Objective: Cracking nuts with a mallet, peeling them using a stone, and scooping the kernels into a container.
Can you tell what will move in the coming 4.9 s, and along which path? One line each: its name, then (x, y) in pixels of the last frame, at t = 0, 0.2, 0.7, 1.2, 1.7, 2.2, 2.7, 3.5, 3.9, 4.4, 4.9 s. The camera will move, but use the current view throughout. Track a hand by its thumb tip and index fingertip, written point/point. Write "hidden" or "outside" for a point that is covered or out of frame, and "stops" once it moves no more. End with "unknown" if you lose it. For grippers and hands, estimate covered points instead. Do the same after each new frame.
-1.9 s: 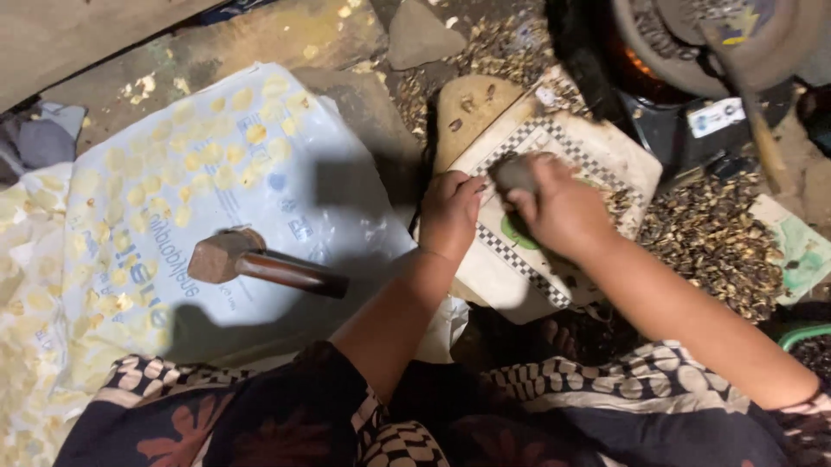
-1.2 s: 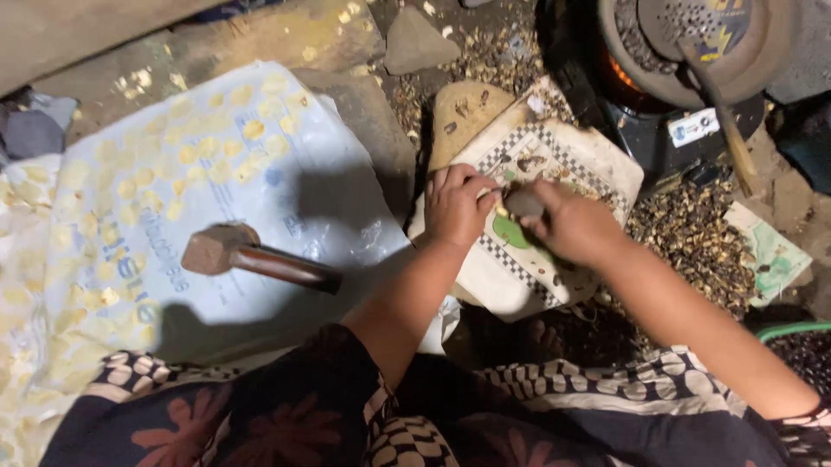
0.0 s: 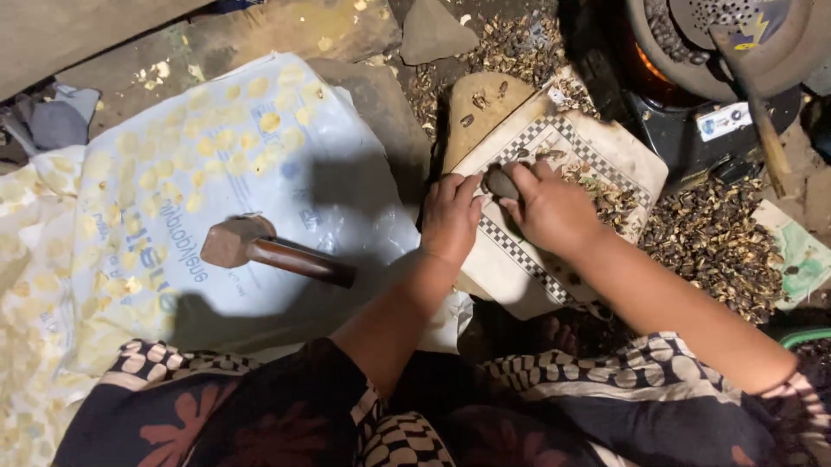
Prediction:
round grey stone: (504, 183) (522, 175) (525, 197) (520, 178) (522, 185) (520, 180) (515, 175) (532, 163) (571, 164) stops
left hand: (484, 200)/(478, 178) (476, 198)/(479, 181) (496, 199)/(495, 188) (474, 202)/(481, 186) (496, 198)/(492, 185) (476, 191)/(476, 181) (474, 198)/(466, 165) (478, 198)/(477, 165) (505, 209)/(511, 201) (504, 196)/(497, 198) (483, 220)/(479, 227)
right hand: (508, 201)/(513, 163) (513, 195)/(526, 168) (529, 222)/(527, 189) (511, 194)/(526, 164) (522, 211)/(529, 179) (512, 201)/(530, 175) (508, 203)/(523, 169) (534, 194)/(535, 157) (570, 214)/(570, 209) (563, 225)/(566, 213) (546, 236)/(548, 230)

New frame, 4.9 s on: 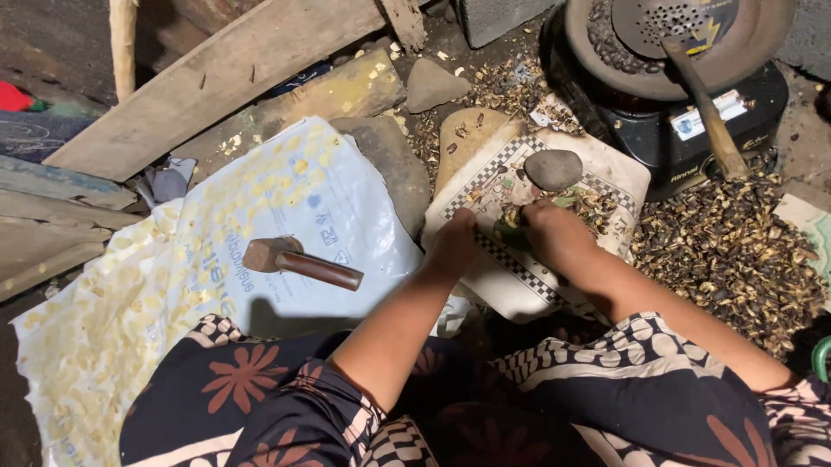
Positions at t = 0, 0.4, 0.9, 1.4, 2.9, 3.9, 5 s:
handful of pale yellow kernels: hidden hidden hidden hidden (517, 209) (534, 221) (255, 105)
left hand: (470, 222)/(469, 229) (481, 239)/(487, 238) (475, 224)/(473, 227) (502, 219)/(507, 213) (503, 205)/(502, 212) (528, 194)/(544, 194) (222, 87)/(266, 112)
right hand: (532, 235)/(535, 229) (510, 219)/(510, 214) (517, 227)/(516, 224) (536, 221)/(539, 216) (518, 209)/(509, 199) (538, 213)/(538, 207) (519, 184)/(534, 178)

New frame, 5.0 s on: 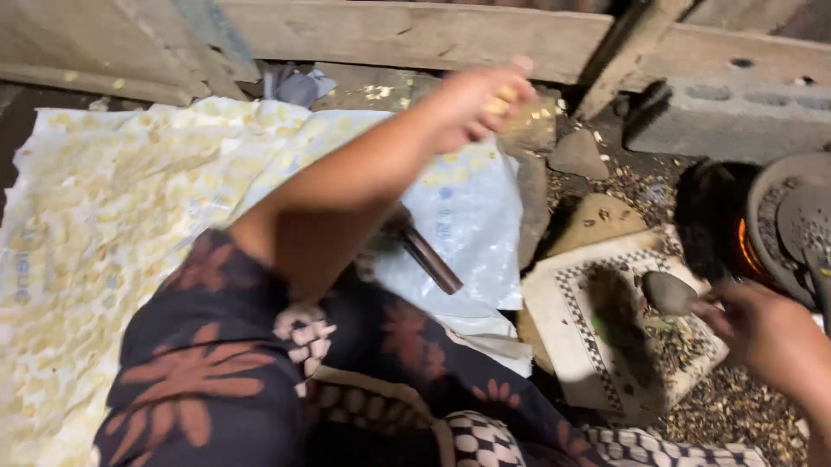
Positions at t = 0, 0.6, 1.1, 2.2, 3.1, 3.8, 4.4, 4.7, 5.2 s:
mallet with brown handle: (415, 246) (449, 229) (565, 150) (560, 161) (518, 142) (481, 175) (499, 169) (445, 200) (440, 183)
left hand: (528, 83)/(529, 121) (427, 166)/(428, 159) (472, 181)/(474, 181) (457, 180)/(467, 166) (449, 189)/(442, 186) (412, 194)/(409, 188) (421, 192)/(414, 189) (392, 200)/(385, 186) (392, 190)/(389, 189)
right hand: (690, 307)/(696, 307) (432, 247)/(449, 241) (550, 169)/(557, 177) (540, 176)/(550, 185) (483, 164)/(495, 172) (457, 190)/(481, 194) (485, 195)/(475, 184) (429, 211)/(456, 200) (429, 195)/(449, 194)

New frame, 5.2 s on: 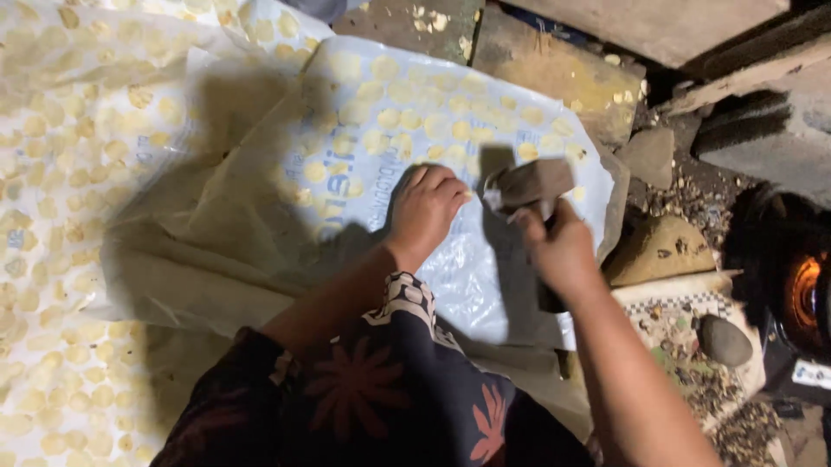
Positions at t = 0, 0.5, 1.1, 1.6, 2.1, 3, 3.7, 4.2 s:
mallet with brown handle: (536, 202) (501, 207) (500, 224) (515, 196) (482, 194) (627, 112) (474, 182) (581, 113)
left hand: (462, 195)/(458, 192) (449, 192)/(444, 185) (416, 195)/(413, 180) (435, 192)/(430, 188) (416, 188)/(413, 176) (430, 195)/(420, 189) (381, 197)/(379, 195) (398, 193)/(396, 164)
right hand: (521, 218)/(541, 217) (492, 220)/(513, 224) (496, 235)/(519, 233) (498, 224)/(519, 220) (474, 210)/(503, 193) (526, 161)/(544, 185) (450, 205)/(480, 195) (560, 145)/(526, 205)

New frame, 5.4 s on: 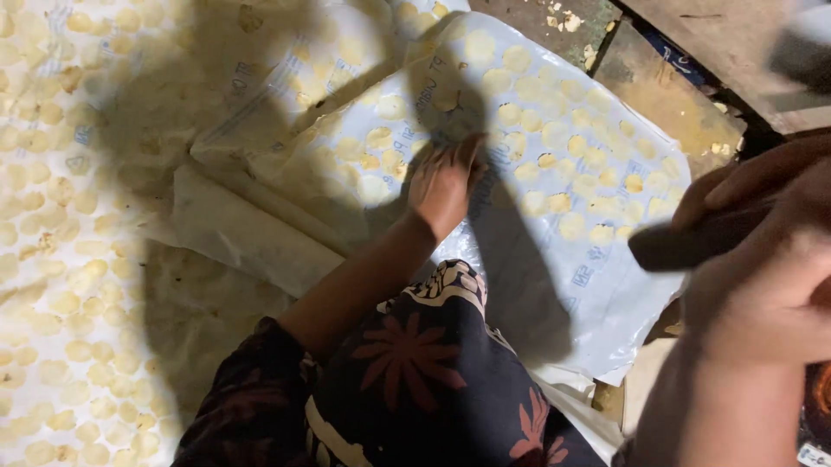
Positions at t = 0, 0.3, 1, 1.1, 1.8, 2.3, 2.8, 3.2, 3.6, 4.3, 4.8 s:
mallet with brown handle: (747, 214) (506, 169) (517, 204) (530, 272) (621, 274) (625, 269) (611, 270) stops
pale blue printed plastic sheet: (493, 188) (493, 188) (493, 188) (493, 188) (537, 182) (522, 186) (576, 218) stops
left hand: (477, 163)/(481, 135) (435, 165)/(434, 133) (430, 174)/(442, 137) (434, 168)/(438, 139) (521, 130)/(510, 83) (521, 238)/(531, 183) (451, 299)/(470, 264) (457, 200)/(470, 143) (583, 408)/(627, 402) (579, 414)/(604, 355) (587, 423)/(611, 363)
right hand: (799, 163)/(701, 208) (496, 196)/(522, 189) (508, 228)/(529, 225) (512, 290)/(534, 280) (601, 283)/(617, 290) (611, 277)/(632, 274) (648, 333)/(672, 304) outside outside outside outside

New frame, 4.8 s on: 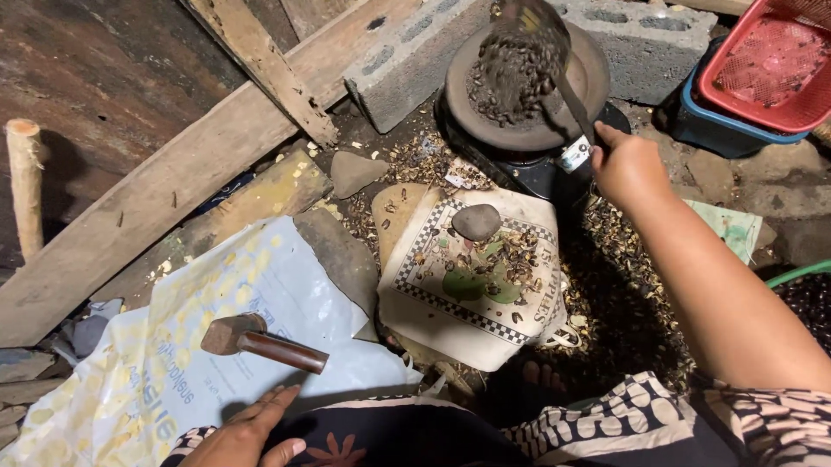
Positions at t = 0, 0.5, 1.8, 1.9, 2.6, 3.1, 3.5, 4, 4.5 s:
round grey stone: (476, 222) (476, 222) (476, 222) (476, 222) (540, 167) (510, 230) (488, 279) (468, 289) (468, 289)
perforated ladle with wooden handle: (556, 78) (543, 123) (534, 108) (529, 112) (563, 127) (563, 127) (563, 127) (547, 90) (564, 49)
apple-print cloth with checkered border: (473, 275) (473, 275) (473, 275) (473, 275) (510, 274) (478, 262) (469, 275) stops
left hand: (302, 444)/(296, 384) (299, 441)/(294, 382) (357, 387)/(361, 346) (384, 309)/(378, 302) (482, 257)/(478, 249) (431, 243)/(426, 225) (435, 269)/(434, 264) stops
right hand: (596, 151)/(596, 131) (578, 167)/(577, 158) (570, 152)/(572, 143) (537, 180)/(545, 156) (526, 198)/(528, 137) (503, 256)/(497, 196) (503, 269)/(502, 245) (579, 158)/(573, 162) (606, 165)/(603, 132)

